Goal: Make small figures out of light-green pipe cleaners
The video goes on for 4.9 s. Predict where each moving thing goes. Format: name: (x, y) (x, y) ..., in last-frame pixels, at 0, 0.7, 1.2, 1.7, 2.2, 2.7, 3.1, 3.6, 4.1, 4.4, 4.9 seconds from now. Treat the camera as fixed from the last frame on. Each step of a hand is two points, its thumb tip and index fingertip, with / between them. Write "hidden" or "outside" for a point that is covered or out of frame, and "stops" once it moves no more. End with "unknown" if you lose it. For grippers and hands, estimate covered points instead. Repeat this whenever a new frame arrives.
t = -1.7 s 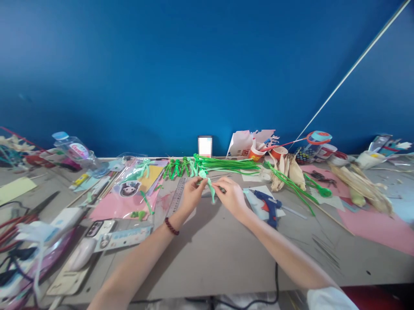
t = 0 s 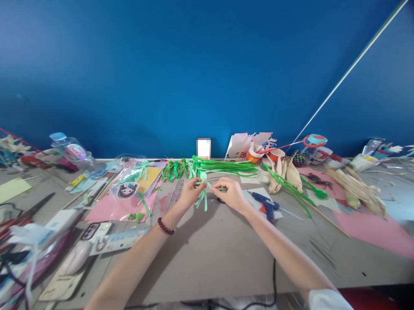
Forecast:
left hand: (209, 182)/(205, 186) (213, 187)/(210, 190) (206, 180)/(203, 185) (209, 185)/(204, 187) (208, 182)/(205, 186) (210, 185)/(208, 187) (211, 187)/(209, 188) (206, 183)/(205, 183) (211, 193)/(210, 195) (206, 185)/(205, 186) (211, 187)/(209, 190)
right hand: (213, 188)/(211, 189) (218, 182)/(217, 185) (213, 189)/(212, 192) (217, 184)/(219, 187) (215, 188)/(216, 191) (218, 183)/(219, 186) (217, 185)/(218, 187) (213, 188)/(215, 191) (217, 185)/(218, 187) (214, 188)/(216, 189) (218, 182)/(219, 185)

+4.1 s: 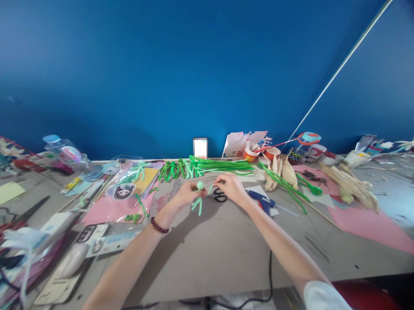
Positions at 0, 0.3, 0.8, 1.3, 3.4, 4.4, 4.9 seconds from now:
light-green pipe cleaner figure: (199, 195) (197, 190) (202, 193) (195, 186) (202, 184) (203, 187) (211, 194)
left hand: (207, 193)/(206, 194) (203, 185)/(202, 186) (207, 186)/(205, 189) (202, 181)/(200, 182) (198, 176)/(196, 181) (199, 179)/(198, 181) (208, 185)/(207, 189)
right hand: (214, 184)/(215, 186) (210, 187)/(213, 188) (215, 181)/(215, 184) (211, 186)/(211, 189) (219, 198)/(216, 199) (219, 197)/(219, 196) unknown

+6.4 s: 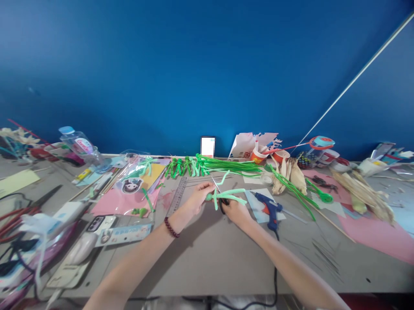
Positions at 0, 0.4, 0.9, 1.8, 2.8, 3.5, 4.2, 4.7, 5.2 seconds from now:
light-green pipe cleaner figure: (222, 195) (221, 197) (221, 197) (219, 199) (218, 202) (213, 194) (209, 198) (214, 194) (214, 185)
left hand: (220, 187)/(217, 190) (219, 188)/(216, 192) (218, 187)/(216, 193) (219, 188)/(214, 195) (217, 192)/(214, 196) (211, 183)/(211, 186) (214, 185)/(213, 184) (210, 176)/(210, 176) (211, 179)/(211, 179)
right hand: (221, 201)/(221, 206) (218, 201)/(218, 208) (218, 204)/(219, 210) (217, 203)/(221, 214) (218, 207)/(223, 215) (227, 201)/(228, 205) (221, 194)/(220, 187) (213, 184)/(214, 184) (219, 178)/(218, 177)

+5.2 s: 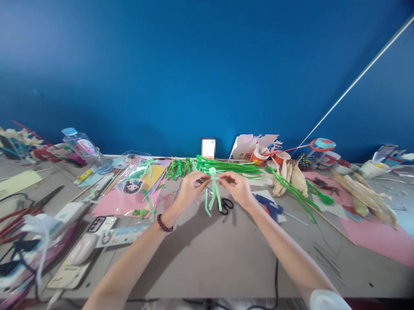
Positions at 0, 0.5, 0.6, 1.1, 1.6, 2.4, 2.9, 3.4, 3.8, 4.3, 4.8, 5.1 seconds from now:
left hand: (211, 180)/(211, 181) (212, 182)/(214, 183) (212, 182)/(213, 184) (216, 182)/(215, 183) (215, 183)/(212, 185) (211, 186)/(214, 187) (218, 183)/(214, 187) (220, 188)/(217, 188) (220, 188)/(217, 190) (218, 189)/(217, 191) (219, 183)/(218, 187) (221, 185)/(223, 190)
right hand: (219, 180)/(219, 178) (218, 182)/(215, 182) (218, 182)/(215, 183) (221, 182)/(217, 183) (218, 181)/(217, 181) (219, 184)/(218, 173) (224, 180)/(221, 164) (224, 187)/(219, 185) (225, 189)/(218, 186) (224, 187)/(219, 183) (222, 184)/(219, 183) (222, 182)/(221, 184)

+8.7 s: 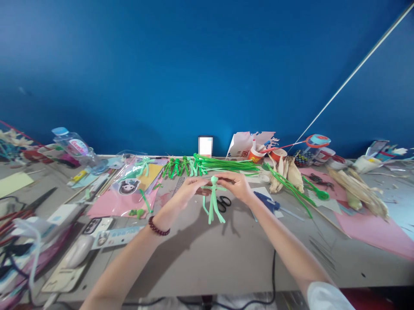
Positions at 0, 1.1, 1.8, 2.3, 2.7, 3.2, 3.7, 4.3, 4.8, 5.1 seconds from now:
left hand: (211, 180)/(215, 183) (216, 185)/(214, 191) (216, 184)/(217, 185) (214, 184)/(217, 181) (213, 184)/(219, 182) (214, 185)/(218, 185) (215, 185)/(213, 190) stops

